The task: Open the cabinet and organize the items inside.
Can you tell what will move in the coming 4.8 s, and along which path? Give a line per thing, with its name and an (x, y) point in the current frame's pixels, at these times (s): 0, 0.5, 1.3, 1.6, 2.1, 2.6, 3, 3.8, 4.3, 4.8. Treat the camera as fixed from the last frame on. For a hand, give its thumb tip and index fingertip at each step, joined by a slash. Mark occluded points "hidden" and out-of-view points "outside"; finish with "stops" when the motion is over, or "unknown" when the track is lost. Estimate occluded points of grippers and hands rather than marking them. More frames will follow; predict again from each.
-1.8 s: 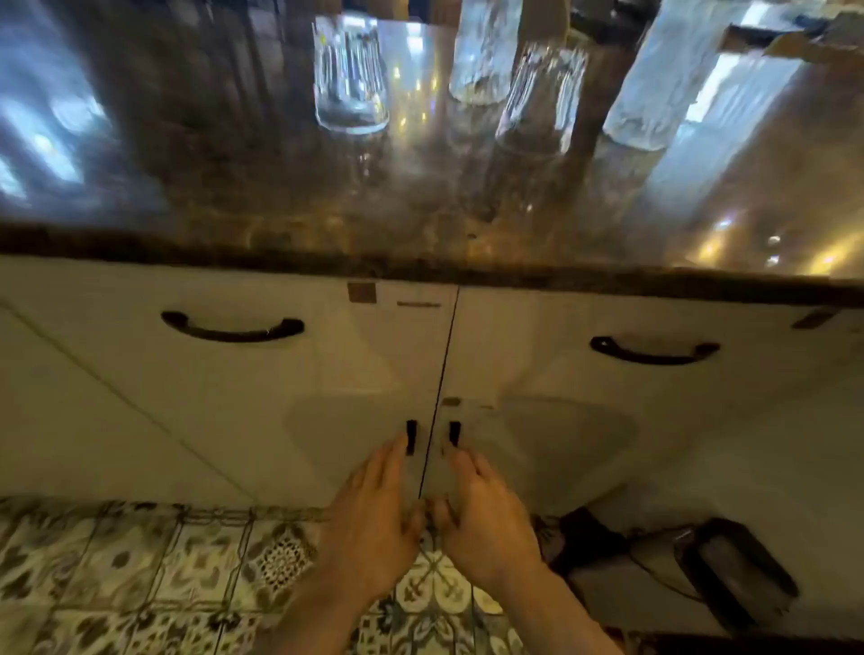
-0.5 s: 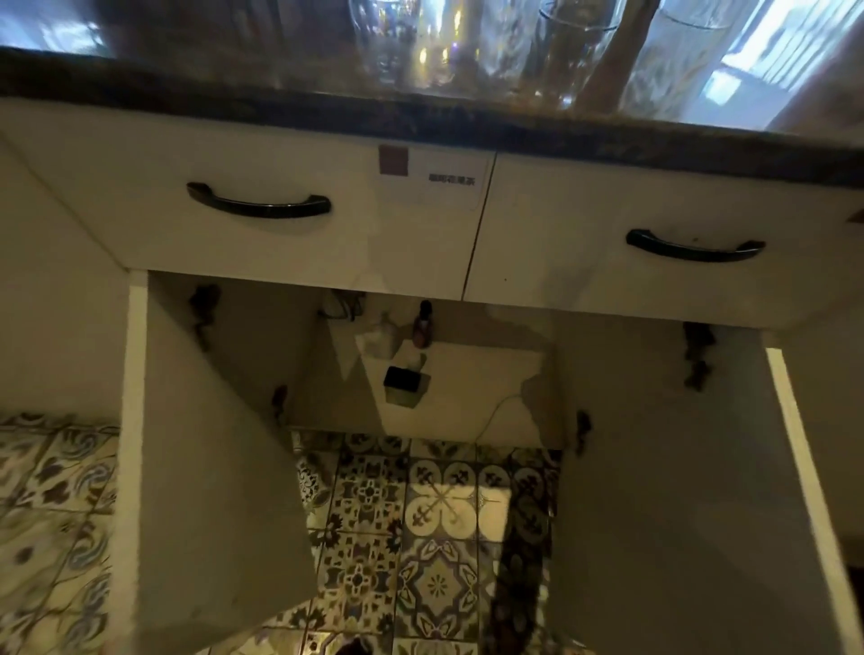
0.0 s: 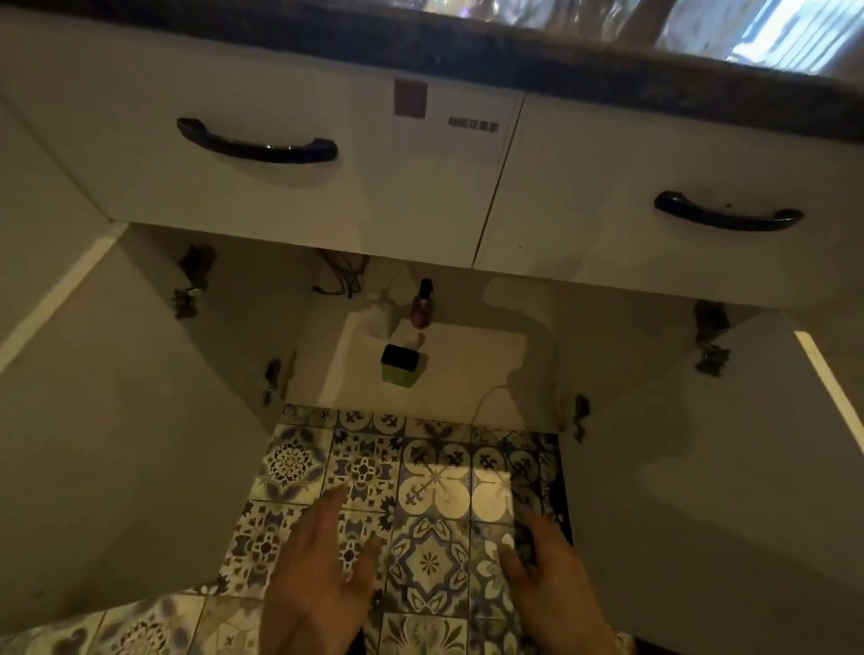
green tin with black lid: (400, 365) (400, 365) (400, 365) (404, 367) (365, 349) (334, 326) (332, 327) stops
small white pill bottle: (414, 339) (414, 339) (414, 339) (414, 339) (414, 339) (411, 342) (411, 342) (343, 354) (318, 344) (318, 345)

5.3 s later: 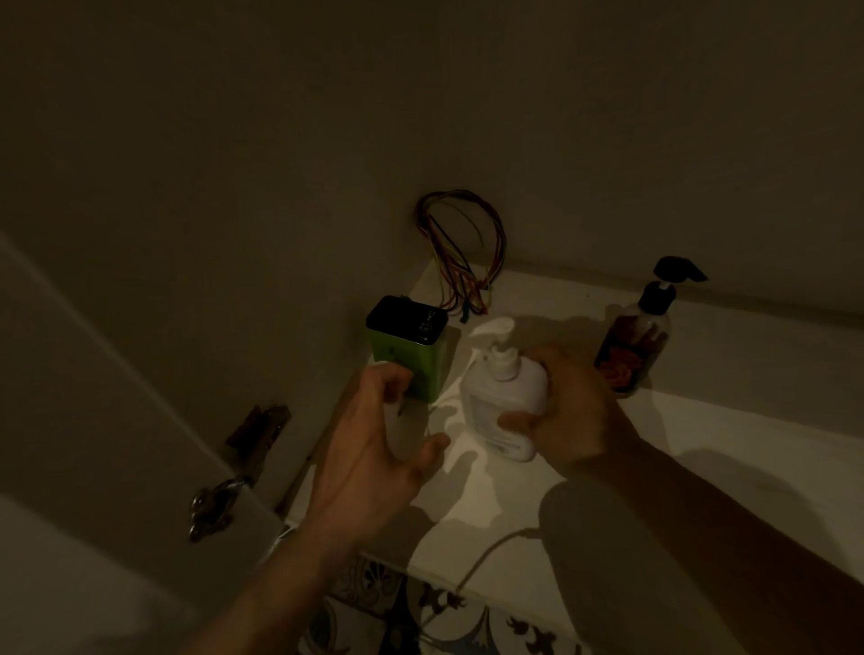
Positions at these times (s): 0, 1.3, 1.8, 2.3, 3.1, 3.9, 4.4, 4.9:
white pump bottle: (502, 396) (391, 407) (375, 402) (375, 402) (375, 402) (371, 386) stops
red bottle with black pump: (635, 342) (635, 342) (635, 349) (507, 455) (338, 463) (331, 445) (325, 438) (330, 435)
left hand: (448, 439)/(415, 382) (386, 436)/(373, 366) (337, 425)/(321, 392) (469, 535)/(419, 460) (393, 495)/(340, 446) (369, 472)/(317, 437) (369, 465)/(300, 422) (492, 487)/(478, 429)
right hand: (496, 423)/(515, 364) (659, 370)/(724, 357) (623, 337)/(662, 317) (473, 475)/(511, 435) (417, 465)/(441, 409) (388, 423)/(399, 386) (402, 404)/(418, 377) (454, 325)/(443, 323)

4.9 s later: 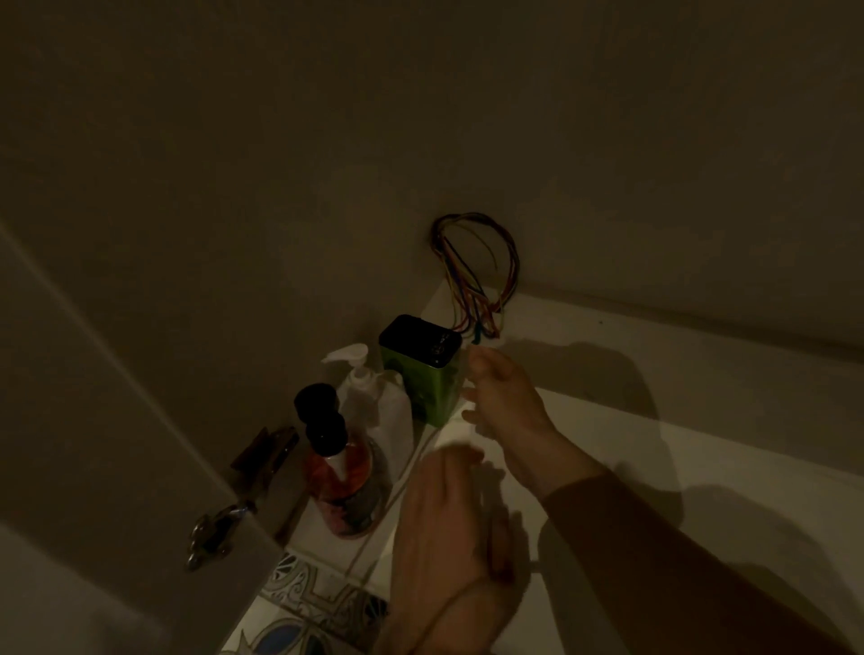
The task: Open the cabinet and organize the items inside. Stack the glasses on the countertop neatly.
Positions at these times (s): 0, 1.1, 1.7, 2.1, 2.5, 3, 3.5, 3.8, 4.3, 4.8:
left hand: (507, 526)/(493, 461) (532, 410)/(527, 345) (682, 489)/(620, 396) unknown
right hand: (468, 350)/(457, 348) (532, 411)/(537, 427) (751, 490)/(770, 465) unknown

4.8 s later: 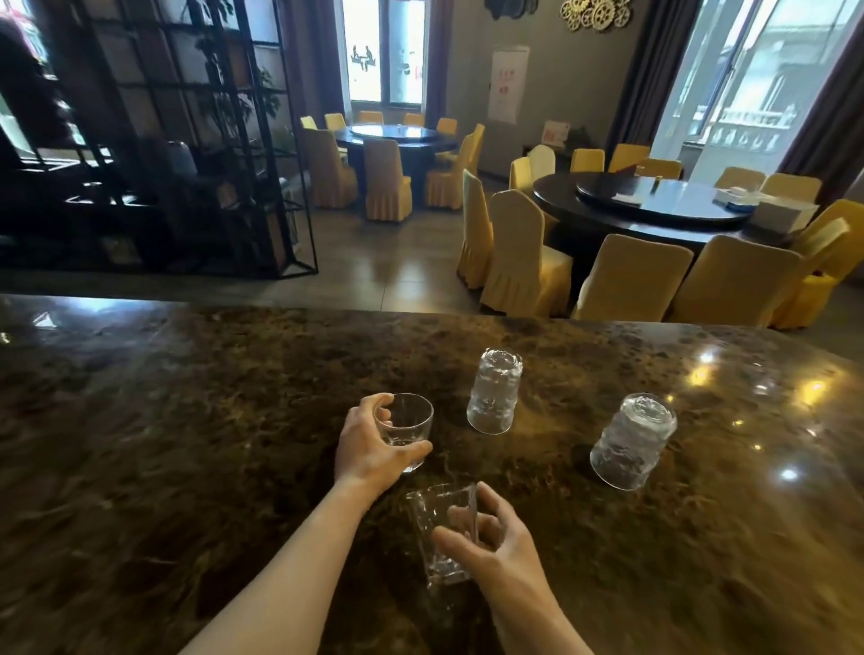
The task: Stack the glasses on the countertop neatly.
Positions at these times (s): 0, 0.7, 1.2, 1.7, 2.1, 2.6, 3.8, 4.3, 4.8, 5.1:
short clear faceted glass: (444, 532) (428, 511) (399, 506) stops
tall textured glass: (494, 390) (494, 390) (494, 390) (494, 390) (503, 395) (520, 389) (521, 384) (522, 409) stops
tall textured glass: (633, 440) (633, 440) (633, 440) (633, 440) (630, 447) (626, 456) (582, 526) (590, 530) (558, 495) (542, 490)
left hand: (431, 446)/(392, 397) (433, 471)/(405, 403) (352, 438)/(356, 384) (436, 368)/(426, 324) (524, 411)/(526, 340) (530, 405)/(509, 356) (550, 424)/(512, 375) (548, 449)/(514, 398) (538, 443)/(490, 372) (497, 437)/(468, 364)
right hand: (425, 538)/(472, 478) (391, 554)/(434, 476) (362, 539)/(415, 470) (421, 506)/(469, 461) (588, 427)/(597, 377) (634, 447)/(613, 389) (608, 539)/(574, 507) (553, 585)/(574, 478) (523, 546)/(554, 466) (508, 540)/(541, 466)

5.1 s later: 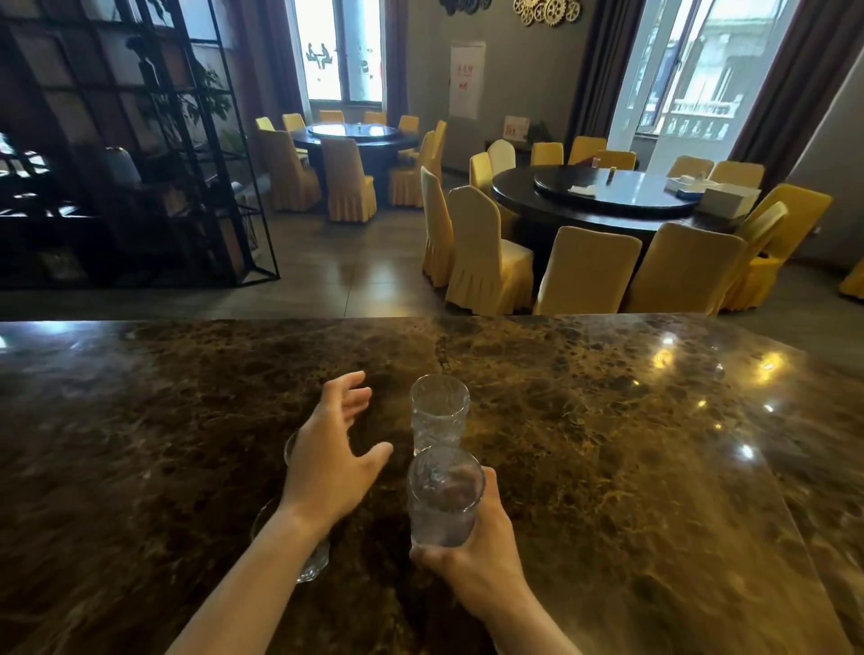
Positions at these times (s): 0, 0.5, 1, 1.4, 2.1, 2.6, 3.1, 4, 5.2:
short clear faceted glass: (292, 452) (292, 452) (292, 452) (292, 452) (307, 460) (334, 447) (351, 441) (365, 458) (347, 441)
short clear faceted glass: (297, 547) (297, 547) (297, 547) (297, 547) (296, 537) (335, 531) (347, 520) (352, 521) (358, 513)
tall textured glass: (444, 502) (446, 496) (454, 505) (454, 503) (454, 503) (454, 503) (454, 503) (450, 502) (440, 519)
left hand: (395, 450)/(363, 375) (292, 493)/(266, 429) (287, 543)/(255, 474) (252, 475)/(261, 442) (314, 481)/(316, 399) (351, 462)/(344, 397) (369, 453)/(361, 387) (459, 423)/(451, 346) (393, 537)/(332, 453)
right hand: (405, 559)/(443, 477) (412, 554)/(446, 475) (413, 574)/(460, 478) (550, 520)/(548, 494) (252, 585)/(316, 486) (295, 574)/(352, 491) (308, 558)/(386, 473) (414, 550)/(457, 497) (350, 460)/(319, 395)

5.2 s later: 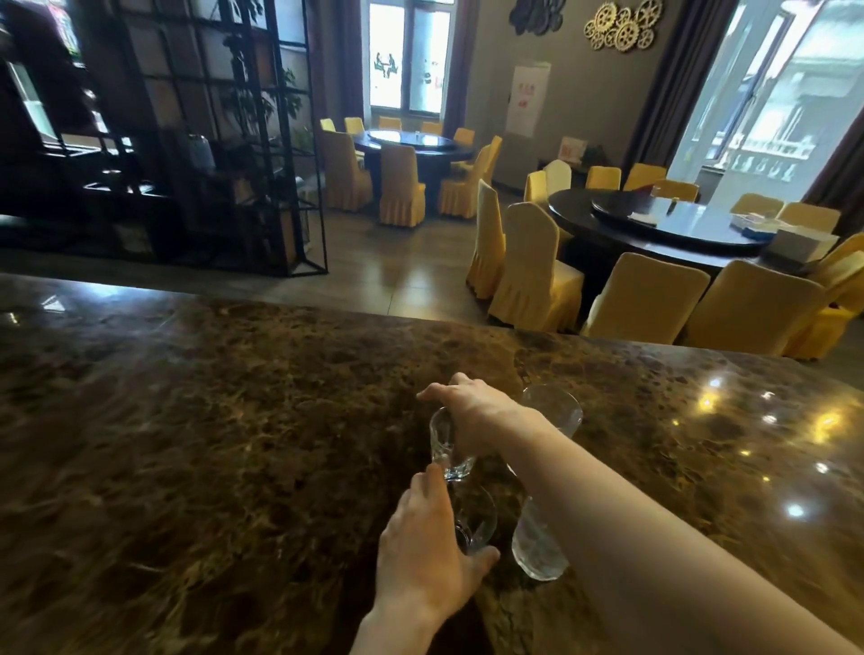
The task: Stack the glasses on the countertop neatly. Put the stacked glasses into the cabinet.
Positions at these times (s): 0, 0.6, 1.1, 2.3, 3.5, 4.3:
short clear faceted glass: (452, 443) (463, 427) (518, 616) outside outside outside
short clear faceted glass: (468, 517) (456, 519) outside outside outside outside
left hand: (508, 548)/(448, 453) (498, 561)/(437, 455) outside/(347, 587) outside outside outside
right hand: (453, 462)/(422, 393) (466, 452)/(436, 395) outside/(460, 523) outside outside outside/(375, 633)

